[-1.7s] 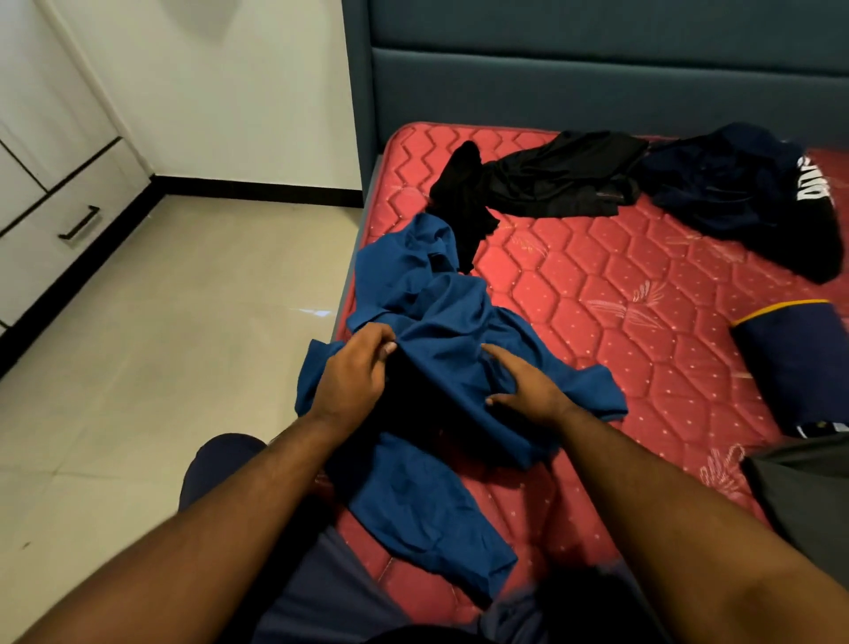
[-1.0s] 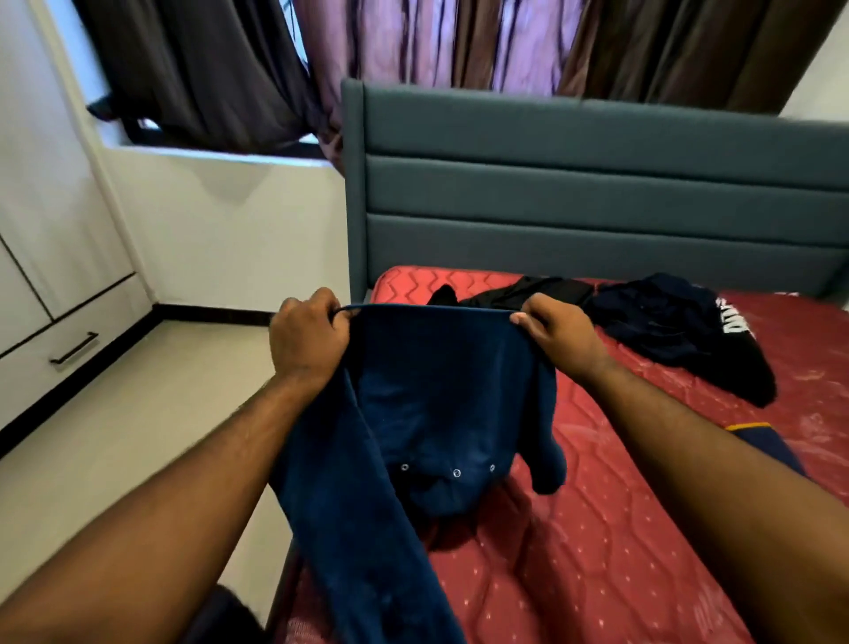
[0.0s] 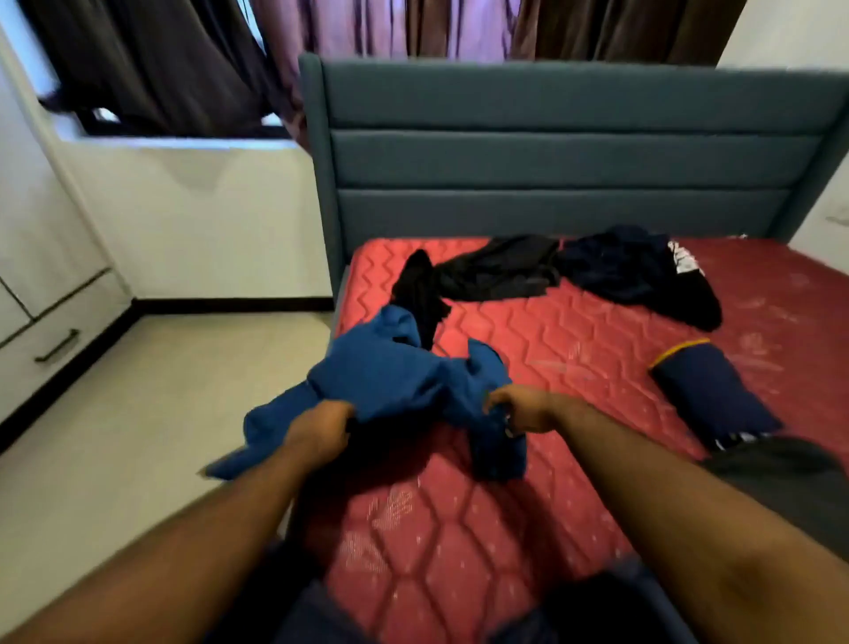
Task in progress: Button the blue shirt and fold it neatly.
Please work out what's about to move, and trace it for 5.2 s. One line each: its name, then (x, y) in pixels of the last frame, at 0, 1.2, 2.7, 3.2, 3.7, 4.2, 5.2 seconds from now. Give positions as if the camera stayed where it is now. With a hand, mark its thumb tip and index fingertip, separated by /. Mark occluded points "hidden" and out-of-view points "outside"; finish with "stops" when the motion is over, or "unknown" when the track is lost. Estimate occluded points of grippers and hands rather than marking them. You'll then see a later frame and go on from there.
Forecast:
blue button-up shirt: (385, 385) (412, 398) (412, 423) (411, 395) (410, 399) (410, 389) (394, 287)
left hand: (345, 425)/(351, 423) (353, 438)/(354, 436) (335, 486)/(344, 469) (338, 442)/(334, 441) (329, 422)/(338, 413) (332, 401)/(334, 400) (287, 124)/(259, 117)
right hand: (516, 433)/(494, 419) (540, 441)/(546, 446) (554, 490)/(555, 472) (563, 413)/(586, 405) (519, 419)/(509, 397) (520, 392)/(520, 396) (648, 163)/(623, 164)

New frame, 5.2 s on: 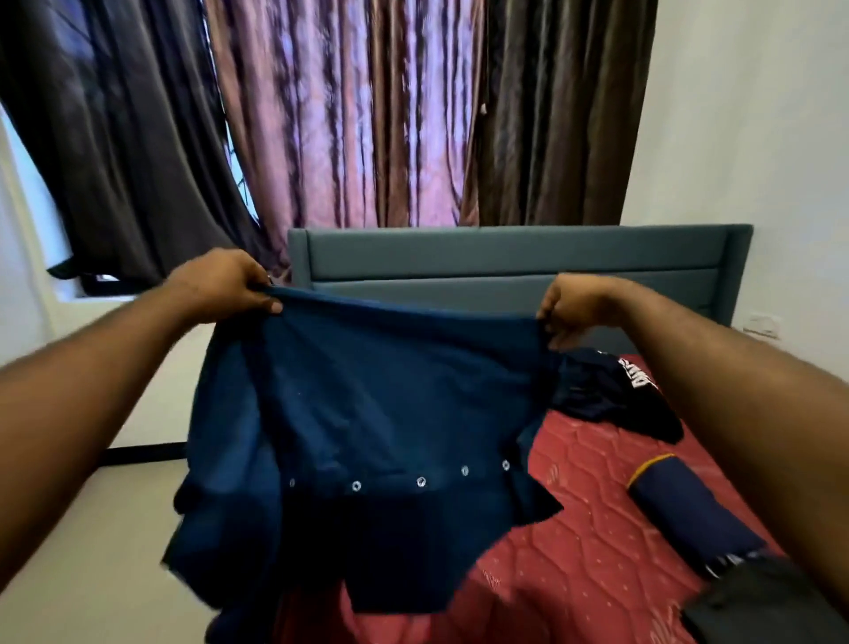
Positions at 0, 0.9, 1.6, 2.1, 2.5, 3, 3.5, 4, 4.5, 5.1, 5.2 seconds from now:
blue button-up shirt: (365, 432) (408, 341) (447, 478) (428, 515) (421, 515) (424, 504) (419, 520) (418, 539) (401, 531) (414, 524) (418, 522)
left hand: (276, 303)/(254, 301) (330, 252)/(327, 244) (368, 573)/(390, 549) (283, 609)/(267, 612) (306, 562)/(306, 584) (332, 619)/(329, 585) (333, 596)/(351, 609) (315, 625)/(306, 642) (239, 621)/(225, 630) (406, 630)/(416, 603) outside/(413, 612)
right hand: (562, 317)/(544, 318) (548, 261)/(540, 253) (590, 529)/(579, 518) (512, 612)/(511, 595) outside (368, 559)/(371, 536) (370, 583)/(341, 618) outside (434, 622)/(432, 608) (569, 599)/(560, 590) (565, 591)/(557, 585)

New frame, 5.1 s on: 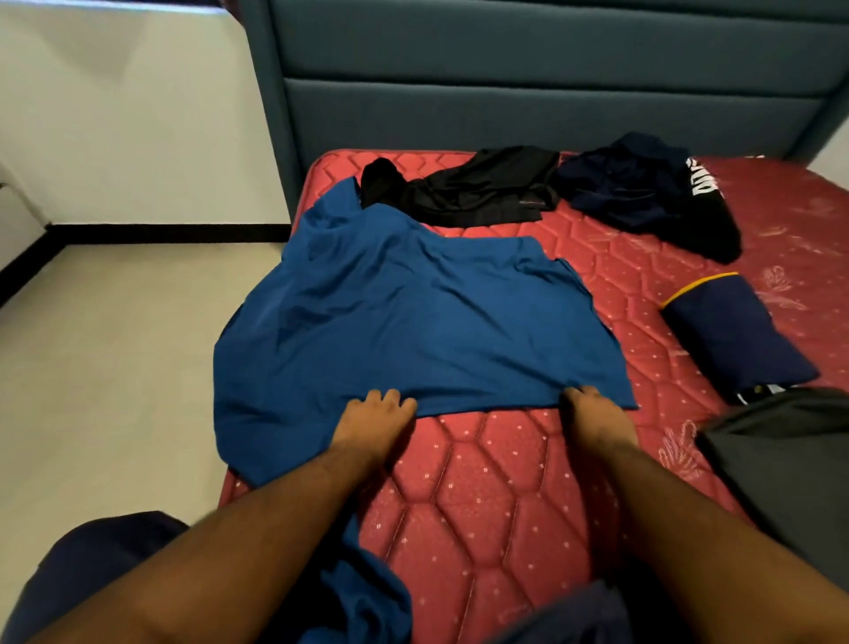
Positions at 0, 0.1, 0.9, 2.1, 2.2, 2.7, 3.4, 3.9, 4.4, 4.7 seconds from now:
blue button-up shirt: (405, 325) (409, 324) (410, 333) (427, 331) (428, 333) (439, 342) (415, 350) (413, 352) (422, 342) (428, 341)
left hand: (389, 429)/(402, 404) (372, 454)/(398, 413) (420, 434)/(419, 410) (524, 428)/(530, 404) (538, 439)/(545, 413) (325, 368)/(304, 352) (232, 404)/(215, 403) (239, 437)/(207, 406) (434, 387)/(411, 380) (444, 340)/(439, 310)
right hand: (576, 413)/(566, 403) (573, 405)/(564, 398) (586, 422)/(581, 394) (653, 390)/(669, 398) (662, 396)/(690, 402) (482, 408)/(484, 382) (472, 405)/(476, 367) (480, 432)/(477, 394) (478, 387)/(494, 359) (497, 321)/(508, 299)

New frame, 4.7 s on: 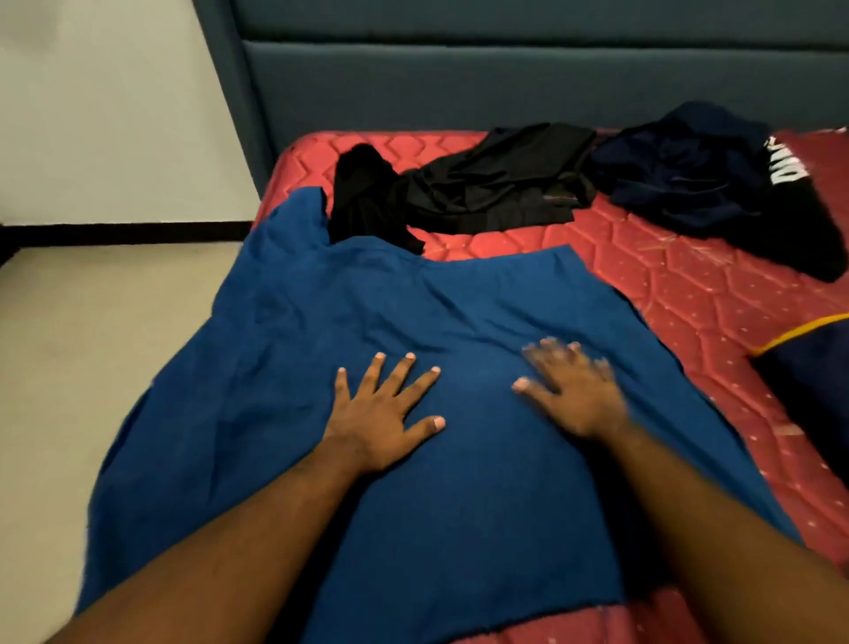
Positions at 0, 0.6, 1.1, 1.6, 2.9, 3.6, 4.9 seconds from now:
blue button-up shirt: (418, 412) (402, 414) (413, 439) (406, 436) (427, 426) (406, 357) (412, 366)
left hand: (440, 418)/(434, 366) (429, 514)/(419, 446) (311, 501)/(303, 435) (163, 427)/(129, 388) (400, 623)/(404, 580) (398, 399)/(384, 368) (352, 487)/(366, 445)
right hand: (518, 385)/(532, 343) (633, 478)/(647, 427) (520, 490)/(547, 423) (204, 505)/(231, 431) (741, 573)/(700, 530) (566, 431)/(544, 393) (610, 482)/(609, 454)

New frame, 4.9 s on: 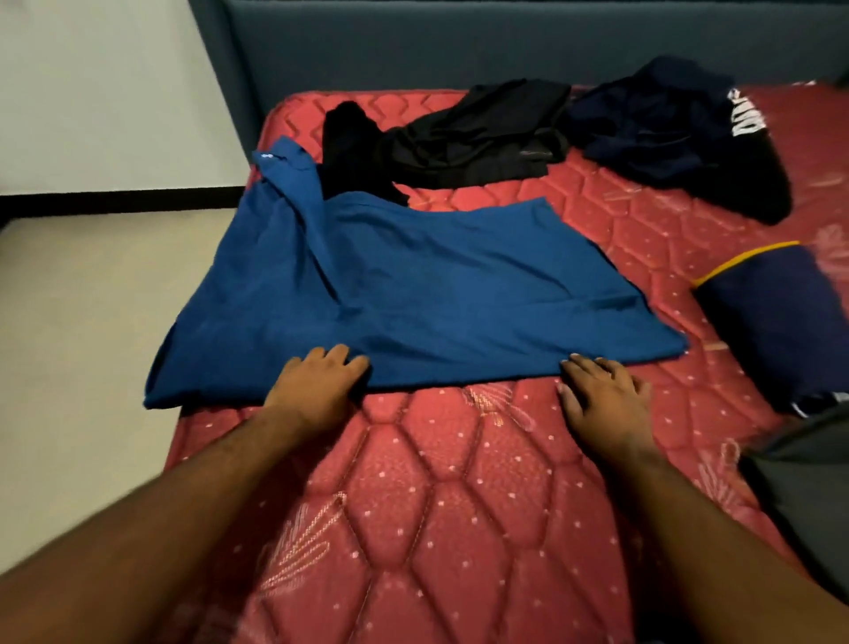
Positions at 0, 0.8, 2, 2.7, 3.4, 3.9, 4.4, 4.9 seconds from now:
blue button-up shirt: (398, 299) (410, 307) (404, 352) (395, 363) (385, 368) (392, 344) (398, 344) (401, 344)
left hand: (350, 398)/(361, 366) (417, 399)/(423, 360) (178, 410)/(178, 424) (144, 461)/(143, 452) (267, 445)/(275, 407) (411, 414)/(416, 375) (507, 413)/(502, 371) (488, 419)/(468, 369)
right hand: (563, 387)/(565, 368) (660, 377)/(642, 353) (393, 440)/(389, 395) (347, 496)/(356, 419) (284, 481)/(295, 412) (452, 431)/(468, 372) (612, 385)/(633, 349) (566, 384)/(590, 346)

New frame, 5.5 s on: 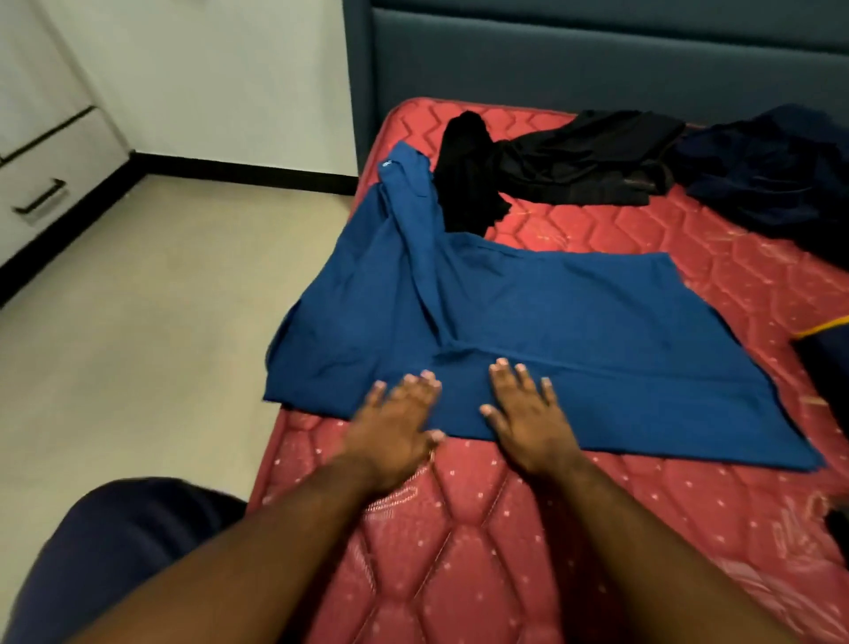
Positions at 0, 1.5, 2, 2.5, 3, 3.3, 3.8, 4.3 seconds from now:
blue button-up shirt: (511, 339) (469, 338) (497, 325) (489, 344) (480, 339) (464, 345) (486, 326) (508, 339)
left hand: (440, 429)/(430, 375) (391, 297)/(378, 274) (385, 300)/(380, 292) (390, 297)/(382, 281) (385, 302)/(377, 290) (384, 299)/(376, 290) (369, 287)/(372, 288) (381, 408)/(388, 398)
right hand: (482, 408)/(494, 366) (461, 263)/(450, 250) (426, 273)/(413, 252) (553, 285)/(562, 269) (537, 256)/(525, 233) (534, 247)/(522, 238) (648, 190)/(646, 182) (691, 413)/(684, 401)

